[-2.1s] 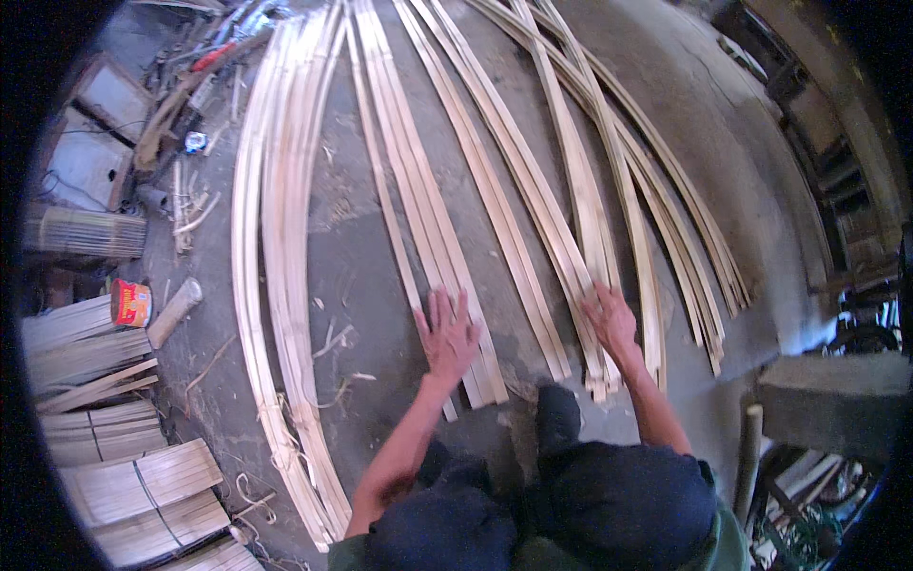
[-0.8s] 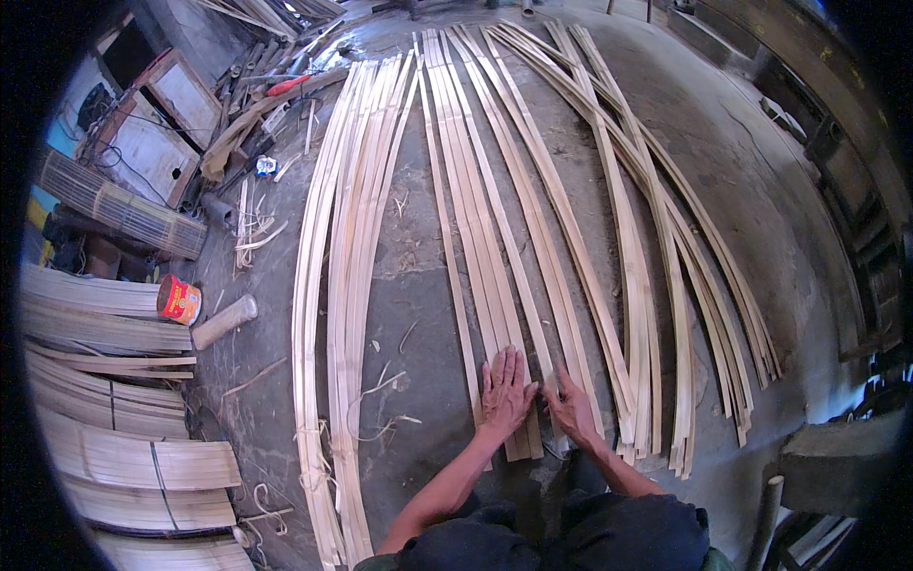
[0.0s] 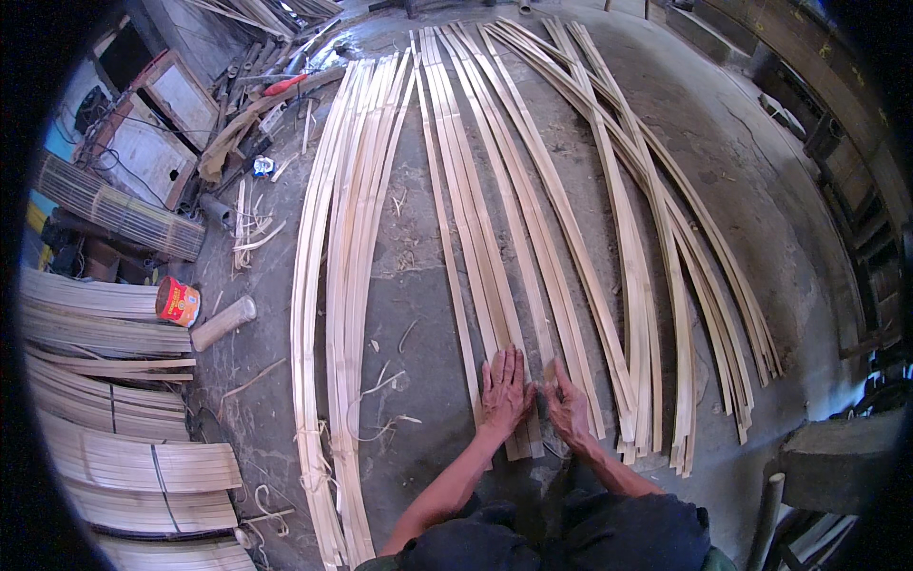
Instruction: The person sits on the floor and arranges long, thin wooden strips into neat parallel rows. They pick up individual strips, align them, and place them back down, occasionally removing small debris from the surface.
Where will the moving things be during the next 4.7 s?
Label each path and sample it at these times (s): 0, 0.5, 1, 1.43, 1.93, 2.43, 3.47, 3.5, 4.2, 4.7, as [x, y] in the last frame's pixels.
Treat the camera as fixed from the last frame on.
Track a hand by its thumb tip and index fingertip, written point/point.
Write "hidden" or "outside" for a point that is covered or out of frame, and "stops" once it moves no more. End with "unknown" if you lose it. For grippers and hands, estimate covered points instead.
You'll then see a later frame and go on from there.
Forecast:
long pale wooden strip: [512, 228] [529, 257] [539, 260] [540, 259] [535, 225] [535, 225] hidden hidden hidden hidden
long pale wooden strip: hidden hidden hidden hidden hidden [575, 230] [575, 230] [575, 230] [563, 226] [536, 208]
right hand: [547, 387]/[558, 360] [558, 398]/[564, 373] [557, 398]/[564, 373] [571, 392]/[580, 367] [617, 368]/[628, 351] [589, 389]/[598, 369] [607, 371]/[623, 347] [609, 371]/[623, 347] [600, 387]/[610, 365] [574, 385]/[587, 361]

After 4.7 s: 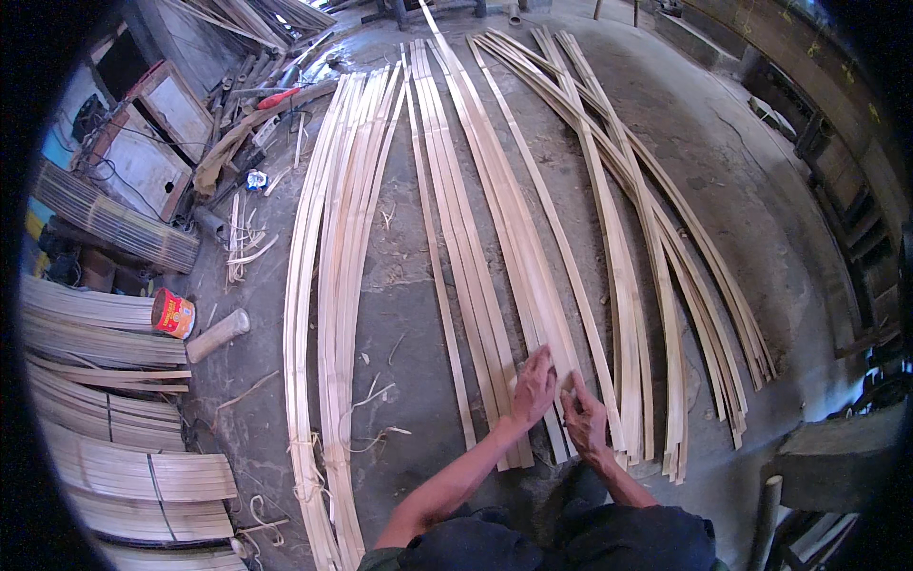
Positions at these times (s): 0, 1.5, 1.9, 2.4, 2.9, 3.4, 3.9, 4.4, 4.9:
long pale wooden strip: [519, 221] [485, 250] [483, 259] [483, 259] hidden hidden hidden hidden hidden
long narrow wooden strip: [431, 247] [431, 247] [431, 247] [431, 247] [432, 263] [436, 264] [425, 265] [415, 267] [421, 274]
long pale wooden strip: hidden hidden [513, 262] [501, 253] [478, 255] [471, 256] stops
left hand: [549, 370]/[547, 347] [521, 379]/[511, 368] [509, 379]/[500, 349] [501, 376]/[482, 350] [464, 369]/[449, 355] [449, 356]/[433, 341] [461, 363]/[451, 354] [451, 362]/[439, 347] [461, 366]/[444, 350]
right hand: [562, 395]/[574, 371] [527, 401]/[533, 379] [524, 400]/[533, 376] [536, 405]/[549, 377] [510, 400]/[524, 372] [490, 400]/[502, 376] [486, 414]/[497, 389] [479, 430]/[488, 405] [478, 439]/[487, 405]

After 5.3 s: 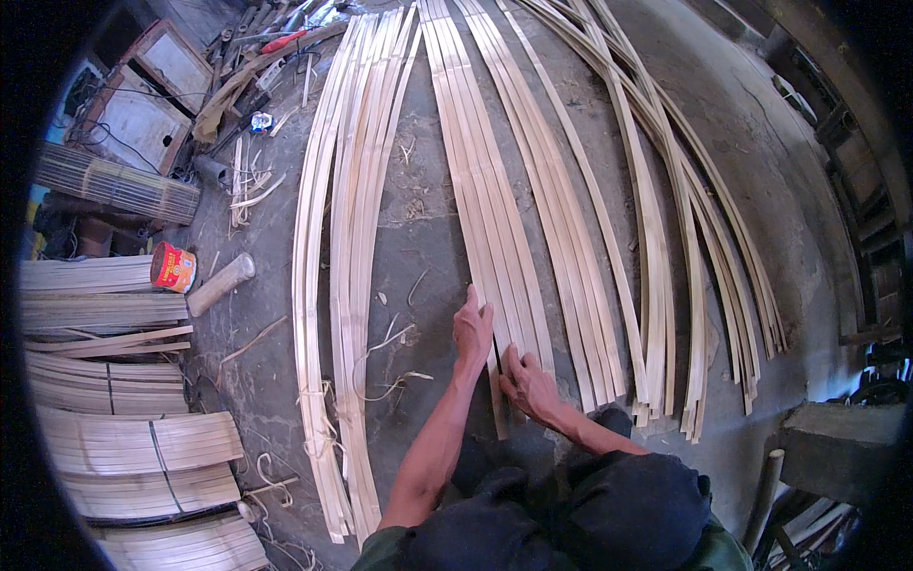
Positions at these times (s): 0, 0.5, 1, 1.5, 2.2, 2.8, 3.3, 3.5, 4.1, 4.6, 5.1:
long pale wooden strip: [595, 190] [595, 190] [595, 190] [595, 190] [605, 216] [599, 191] [565, 168] [534, 178] [541, 179] [545, 179] [521, 181]
left hand: [490, 306]/[471, 287] [486, 305]/[467, 286] [486, 301]/[466, 283] [488, 300]/[465, 281] [485, 303]/[464, 282] [570, 337]/[567, 302] [543, 318]/[528, 284] unknown
right hand: [502, 380]/[514, 346] [503, 377]/[515, 347] [511, 374]/[511, 354] [532, 370]/[530, 354] [610, 338]/[620, 318] [628, 335]/[639, 316] [595, 335]/[608, 313] [565, 335]/[576, 315] [569, 335]/[573, 312] [568, 338]/[576, 310] [552, 345]/[556, 321]

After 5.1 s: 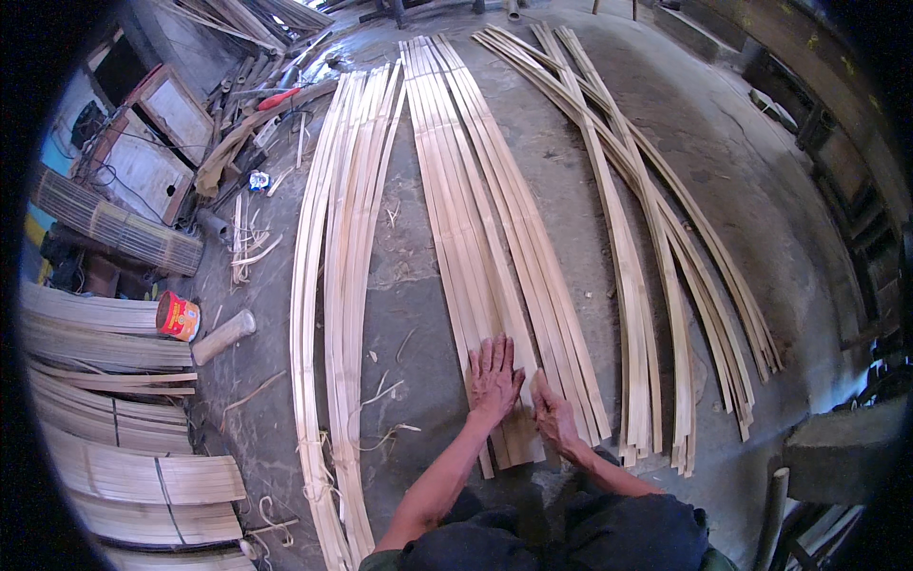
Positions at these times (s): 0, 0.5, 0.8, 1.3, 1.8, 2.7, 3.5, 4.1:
long pale wooden strip: [495, 243] [528, 239] [533, 238] [521, 245] [522, 254] hidden hidden hidden
left hand: [523, 371]/[508, 339] [525, 370]/[508, 338] [524, 370]/[508, 339] [550, 389]/[549, 360] [545, 392]/[538, 355] [549, 389]/[541, 353] [560, 392]/[544, 346] [578, 383]/[570, 344]
right hand: [536, 394]/[540, 371] [563, 377]/[567, 353] [571, 374]/[574, 351] [559, 383]/[561, 360] [553, 386]/[563, 362] [557, 394]/[567, 370] [570, 388]/[583, 362] [605, 360]/[614, 339]

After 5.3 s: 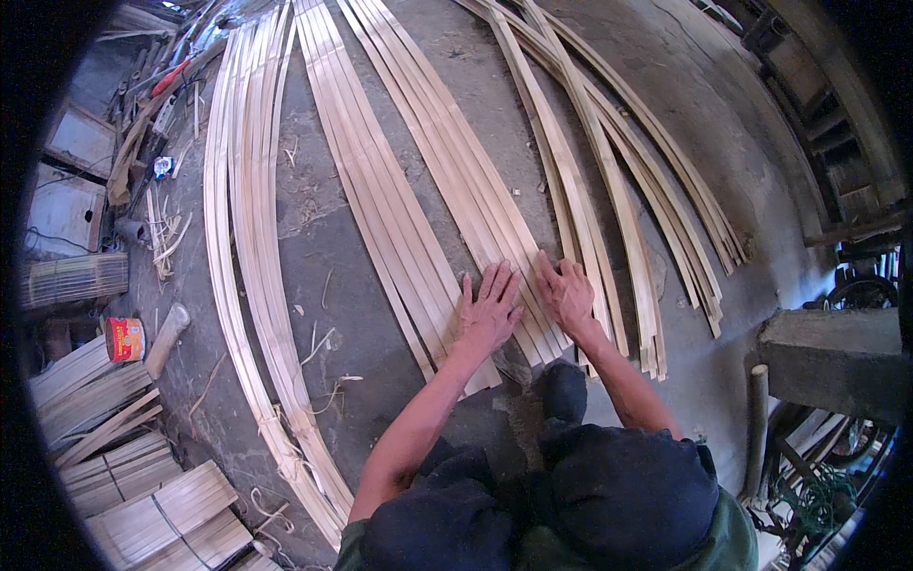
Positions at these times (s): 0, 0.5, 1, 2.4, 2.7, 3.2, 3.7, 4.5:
long pale wooden strip: [495, 180] [490, 169] [470, 141] [480, 163] [481, 171] [477, 167] [460, 131] [482, 154]
right hand: [541, 277]/[543, 253] [538, 287]/[544, 258] [540, 285]/[550, 257] [536, 282]/[537, 260] [532, 287]/[535, 263] [536, 290]/[537, 263] [533, 296]/[539, 264] [550, 288]/[551, 266]

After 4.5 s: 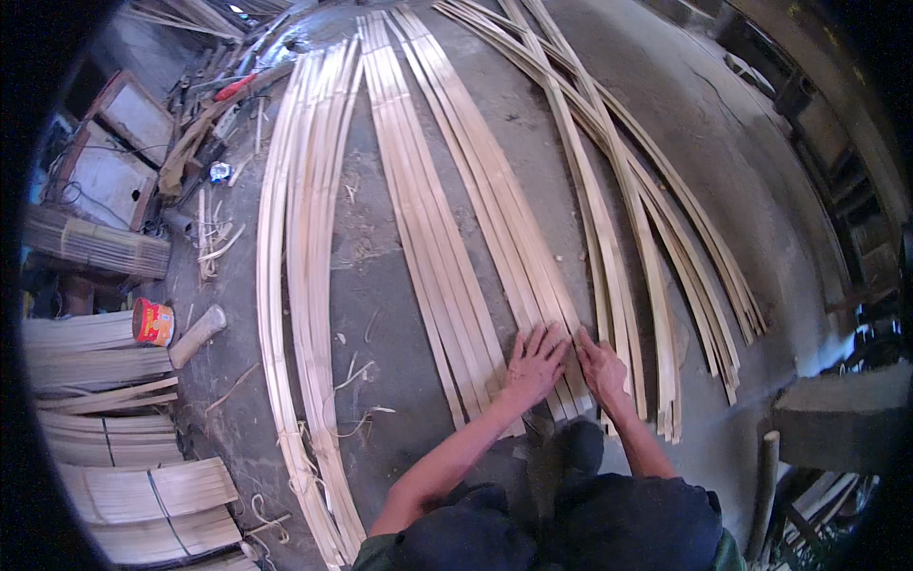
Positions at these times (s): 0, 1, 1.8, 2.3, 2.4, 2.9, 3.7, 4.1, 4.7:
long pale wooden strip: [531, 218] [547, 262] [547, 262] [534, 200] [516, 205] [507, 202] [494, 204] [496, 218] [480, 231]
left hand: [562, 370]/[566, 338] [555, 369]/[563, 337] [559, 370]/[564, 338] [535, 346]/[511, 311] [531, 342]/[504, 309] [536, 344]/[508, 310] [532, 337]/[511, 307] [532, 344]/[526, 317] [526, 337]/[514, 308]
right hand: [580, 350]/[583, 329] [579, 359]/[584, 336] [582, 366]/[590, 340] [576, 355]/[586, 337] [565, 356]/[574, 332] [561, 354]/[569, 327] [543, 368]/[552, 343] stops

